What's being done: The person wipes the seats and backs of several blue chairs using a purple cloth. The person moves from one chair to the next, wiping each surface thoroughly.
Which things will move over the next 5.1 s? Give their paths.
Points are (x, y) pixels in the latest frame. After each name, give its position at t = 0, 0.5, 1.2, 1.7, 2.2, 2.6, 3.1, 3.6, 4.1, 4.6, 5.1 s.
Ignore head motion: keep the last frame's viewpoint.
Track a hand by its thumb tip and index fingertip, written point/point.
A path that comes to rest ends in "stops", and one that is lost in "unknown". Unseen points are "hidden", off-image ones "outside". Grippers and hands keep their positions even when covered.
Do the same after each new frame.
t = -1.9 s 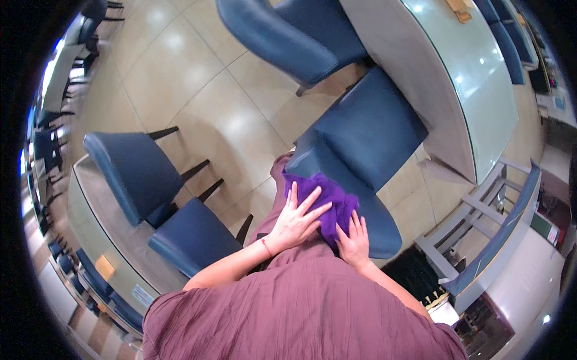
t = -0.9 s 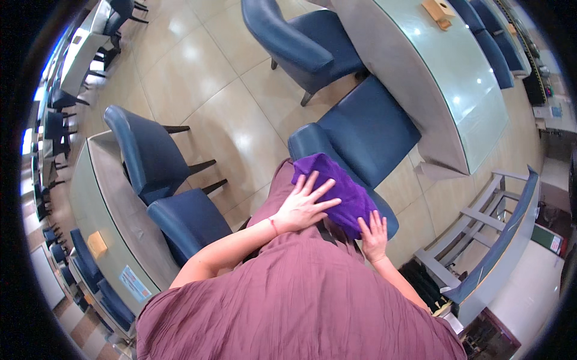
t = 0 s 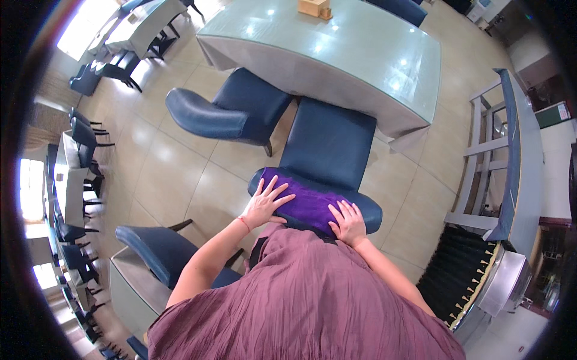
purple cloth: (307, 203) (305, 160) (305, 151) (341, 171) (307, 163) (303, 161) (351, 168) (353, 171) (294, 159) (353, 180) (308, 160)
blue padded chair: (321, 169) (324, 142) stops
left hand: (285, 223)/(295, 194) (285, 175)/(295, 146) (285, 168)/(295, 138) (322, 210)/(339, 186) (274, 181)/(291, 175) (288, 176)/(306, 166) (353, 188)/(372, 189) (355, 191)/(375, 192) (274, 160)/(291, 165) (322, 179)/(345, 177) (300, 174)/(312, 177)
right hand: (329, 222)/(331, 205) (330, 175)/(333, 161) (323, 168)/(328, 156) (350, 196)/(351, 184) (307, 191)/(312, 185) (313, 192)/(314, 190) (351, 179)/(349, 175) (357, 181)/(357, 170) (295, 177)/(302, 174) (347, 177)/(354, 174) (300, 161)/(303, 156)

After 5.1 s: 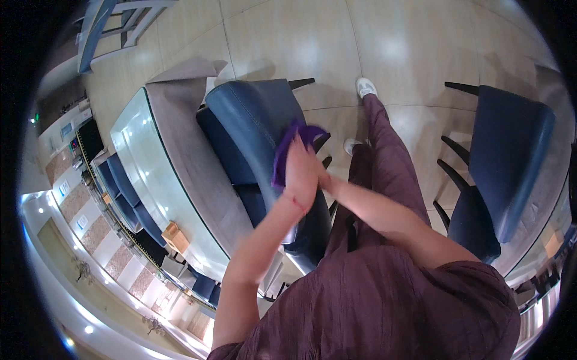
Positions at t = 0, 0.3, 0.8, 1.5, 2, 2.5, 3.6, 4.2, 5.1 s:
purple cloth: (293, 148) (290, 179) (251, 102) (299, 194) (236, 102) (285, 181) (291, 211) (284, 208) (282, 129)
left hand: (308, 159)/(304, 139) (297, 205)/(303, 179) (286, 94)/(278, 82) (319, 208)/(310, 183) (269, 138)/(243, 130) (324, 209)/(295, 202) (324, 237)/(307, 230) (309, 222)/(292, 218) (314, 197)/(278, 194)
right hand: (303, 151)/(299, 146) (304, 174)/(297, 167) (272, 103)/(269, 89) (316, 188)/(307, 176) (240, 117)/(232, 108) (298, 202)/(278, 195) (299, 227)/(291, 228) (270, 201)/(267, 194) (252, 111)/(251, 96)

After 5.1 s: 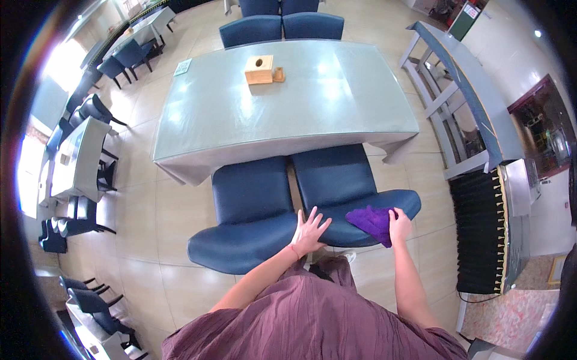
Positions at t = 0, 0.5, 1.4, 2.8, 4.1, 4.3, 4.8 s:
purple cloth: (371, 223) (366, 226) (360, 255) (414, 349) outside outside (385, 356)
left hand: (323, 246)/(330, 220) (307, 246)/(303, 214) (355, 253)/(374, 247) (432, 339)/(429, 338) outside outside (388, 351)/(392, 359)
right hand: (390, 210)/(395, 208) (384, 216)/(388, 216) (376, 258)/(378, 254) outside/(390, 359) outside outside (382, 356)/(374, 359)

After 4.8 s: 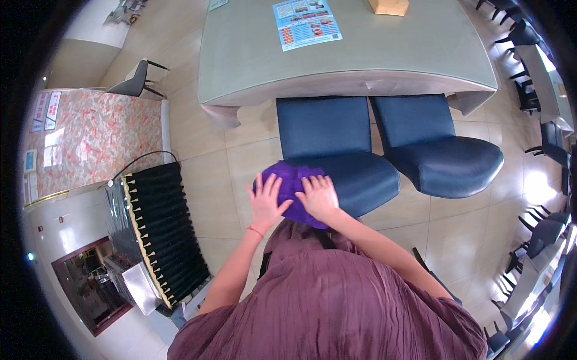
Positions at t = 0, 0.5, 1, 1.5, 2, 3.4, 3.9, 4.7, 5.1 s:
purple cloth: (293, 189) (334, 192) (312, 178) (337, 193) (309, 178) (358, 168) (372, 190) (358, 187) (352, 196)
left hand: (292, 201)/(280, 178) (353, 193)/(348, 175) (315, 178)/(307, 170) (347, 201)/(352, 187) (311, 181)/(306, 176) (361, 164)/(358, 163) (353, 237)/(369, 211) (373, 212)/(381, 205) (347, 227)/(371, 219)
right hand: (299, 192)/(308, 178) (373, 177)/(372, 173) (320, 178)/(331, 173) (362, 183)/(365, 184) (317, 183)/(324, 179) (368, 171)/(363, 167) (370, 222)/(374, 213) (363, 190)/(369, 184) (354, 201)/(352, 187)

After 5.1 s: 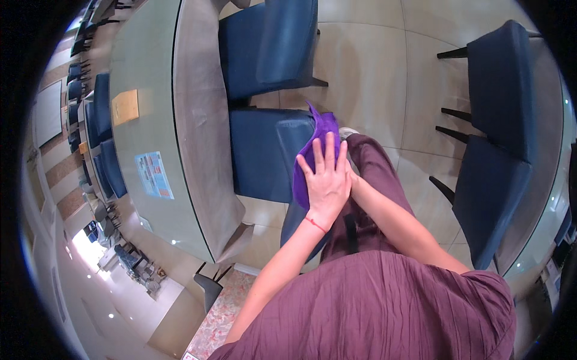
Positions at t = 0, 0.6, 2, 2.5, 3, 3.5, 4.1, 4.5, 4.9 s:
purple cloth: (316, 153) (311, 212) (307, 148) (308, 210) (312, 220) (326, 175) (310, 221) (325, 177) (315, 196)
left hand: (348, 172)/(342, 141) (314, 243)/(305, 229) (326, 156)/(321, 134) (312, 233)/(317, 217) (295, 251)/(304, 239) (322, 209)/(325, 192) (290, 257)/(297, 243) (316, 214)/(298, 191) (309, 240)/(298, 225)
right hand: (330, 146)/(315, 143) (318, 223)/(324, 208) (305, 118)/(302, 108) (310, 197)/(308, 189) (304, 213)/(311, 198) (316, 160)/(312, 148) (294, 221)/(296, 207) (298, 171)/(303, 158) (297, 222)/(298, 214)

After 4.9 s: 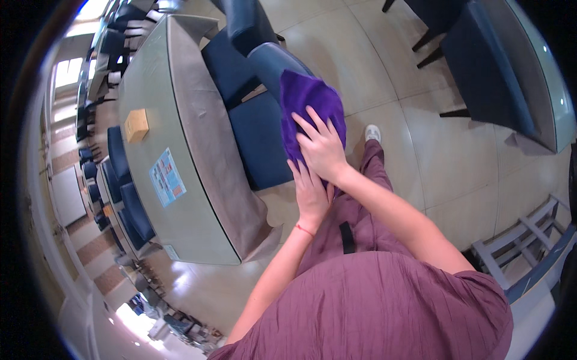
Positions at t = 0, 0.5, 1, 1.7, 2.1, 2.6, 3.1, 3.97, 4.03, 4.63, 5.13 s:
purple cloth: (311, 112) (319, 136) (313, 123) (325, 169) (316, 173) (320, 164) (325, 155) (319, 154) (322, 158) (318, 129) (311, 125)
left hand: (332, 179)/(309, 158) (335, 185)/(310, 167) (336, 172)/(307, 154) (322, 176)/(327, 160) (328, 181)/(326, 173) (311, 155)/(313, 156) (331, 150)/(330, 142) (318, 163)/(310, 162) (317, 165)/(312, 162) (330, 116)/(305, 127) (334, 114)/(299, 125)
right hand: (304, 146)/(302, 138) (306, 151)/(301, 142) (307, 145)/(301, 133) (321, 179)/(313, 176) (321, 160)/(318, 164) (312, 189)/(311, 187) (339, 185)/(334, 184) (315, 157)/(307, 158) (314, 159)/(307, 160) (297, 89)/(296, 84) (293, 82)/(293, 78)

